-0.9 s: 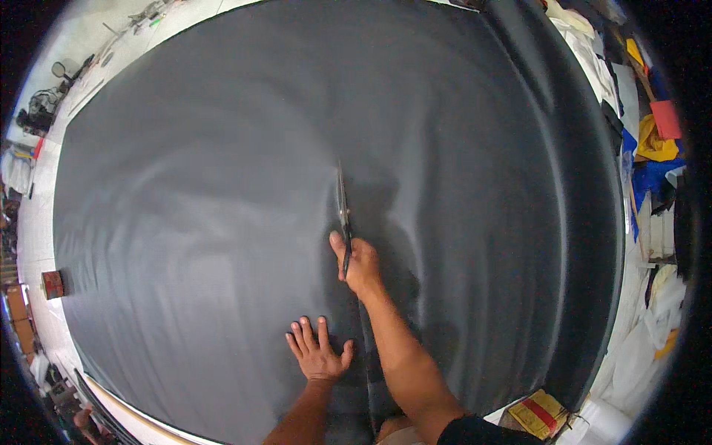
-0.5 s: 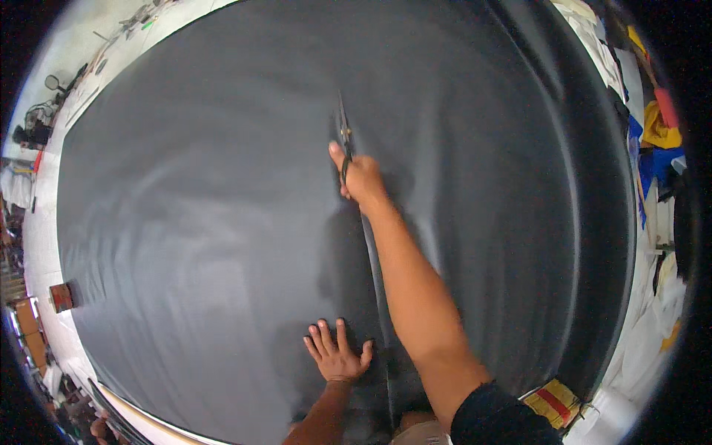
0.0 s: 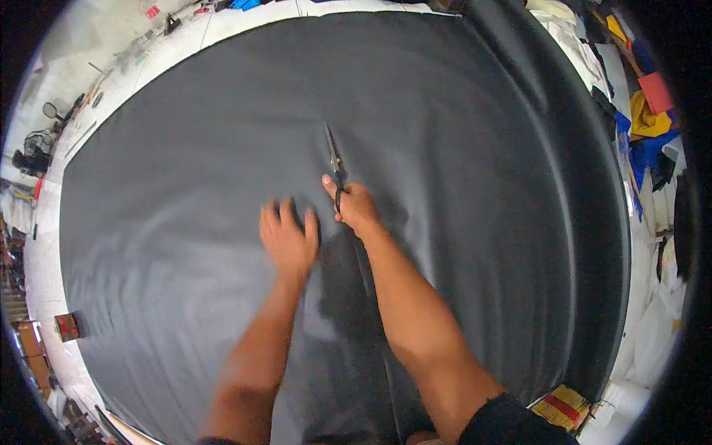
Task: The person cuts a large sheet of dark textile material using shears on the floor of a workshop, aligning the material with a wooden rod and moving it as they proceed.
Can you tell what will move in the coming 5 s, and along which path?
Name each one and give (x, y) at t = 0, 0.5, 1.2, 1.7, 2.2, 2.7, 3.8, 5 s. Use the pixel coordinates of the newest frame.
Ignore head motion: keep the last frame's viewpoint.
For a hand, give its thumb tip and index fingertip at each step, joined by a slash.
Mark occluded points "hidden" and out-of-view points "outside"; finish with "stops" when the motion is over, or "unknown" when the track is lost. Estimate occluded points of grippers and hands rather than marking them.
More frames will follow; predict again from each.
large black-handled shears: (336, 168) (261, 31) (294, 32) (296, 21) (325, 78) (435, 290) outside hidden
partly rolled dark textile sheet: (489, 211) (489, 211) (489, 211) (489, 211) (489, 211) (489, 211) (489, 211) (525, 341)
left hand: (308, 220)/(286, 206) (313, 199)/(285, 177) (318, 211)/(290, 188) (322, 220)/(294, 198) (330, 211)/(301, 187) (332, 192)/(296, 170) outside outside
right hand: (321, 179)/(336, 204) (325, 185)/(334, 209) (303, 72)/(313, 92) (297, 37)/(304, 53) (399, 190)/(407, 187) (443, 322)/(466, 314) outside (452, 427)/(455, 418)

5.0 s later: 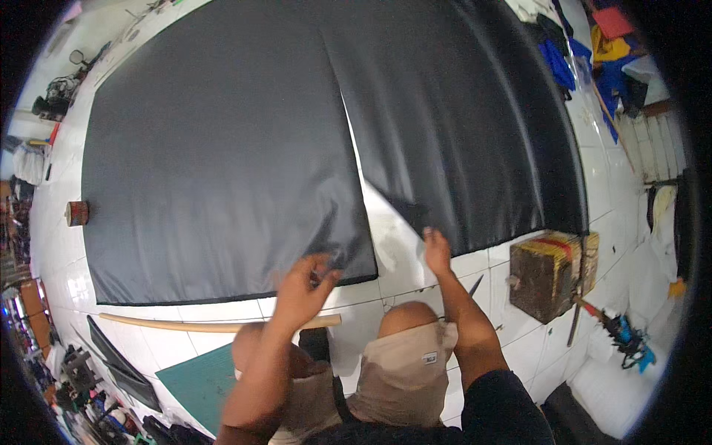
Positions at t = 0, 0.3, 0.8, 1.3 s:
partly rolled dark textile sheet: (462, 117) (468, 50) outside outside
left hand: (335, 278)/(324, 262) (335, 346)/(333, 338) (508, 91)/(418, 115) (608, 65)/outside
right hand: (424, 231)/(428, 229) (556, 188)/(539, 191) (623, 209)/(605, 165) outside

